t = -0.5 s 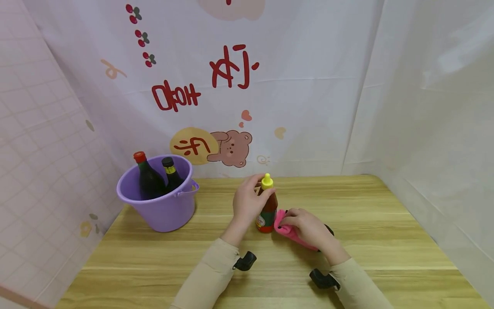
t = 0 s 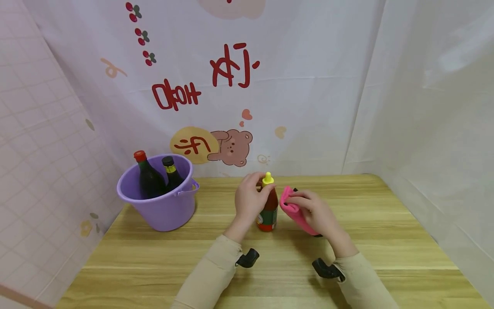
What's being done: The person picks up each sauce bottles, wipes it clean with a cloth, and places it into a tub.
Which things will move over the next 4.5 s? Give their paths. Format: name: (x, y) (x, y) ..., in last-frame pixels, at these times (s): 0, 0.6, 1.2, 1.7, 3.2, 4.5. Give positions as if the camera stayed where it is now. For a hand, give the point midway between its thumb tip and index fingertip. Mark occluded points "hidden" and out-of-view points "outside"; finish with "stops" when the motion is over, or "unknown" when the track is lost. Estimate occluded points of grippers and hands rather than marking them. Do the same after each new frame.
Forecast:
pink cloth: (297, 215) (289, 200) (289, 211) (291, 218) (290, 233) (287, 207)
right hand: (294, 205) (286, 189) (286, 199) (287, 209) (287, 226) (284, 196)

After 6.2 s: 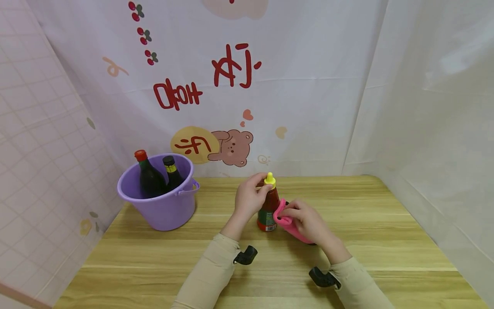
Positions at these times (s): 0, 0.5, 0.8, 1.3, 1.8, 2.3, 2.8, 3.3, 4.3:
red sauce bottle with yellow cap: (269, 205) (269, 205) (270, 205) (269, 205) (269, 205) (269, 205) (268, 205) (254, 197) (163, 151)
pink cloth: (290, 227) (291, 232) (290, 234) (292, 235) (306, 225) (317, 222) stops
right hand: (287, 218) (284, 224) (282, 229) (285, 229) (303, 216) (316, 211) (318, 210) stops

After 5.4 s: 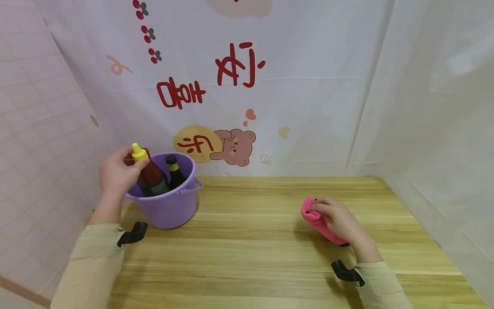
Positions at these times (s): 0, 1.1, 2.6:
red sauce bottle with yellow cap: (150, 174) (158, 187) (156, 189)
pink cloth: (320, 224) (319, 226) (295, 227)
left hand: (140, 153) (154, 178) (147, 164)
right hand: (318, 213) (317, 214) (285, 223)

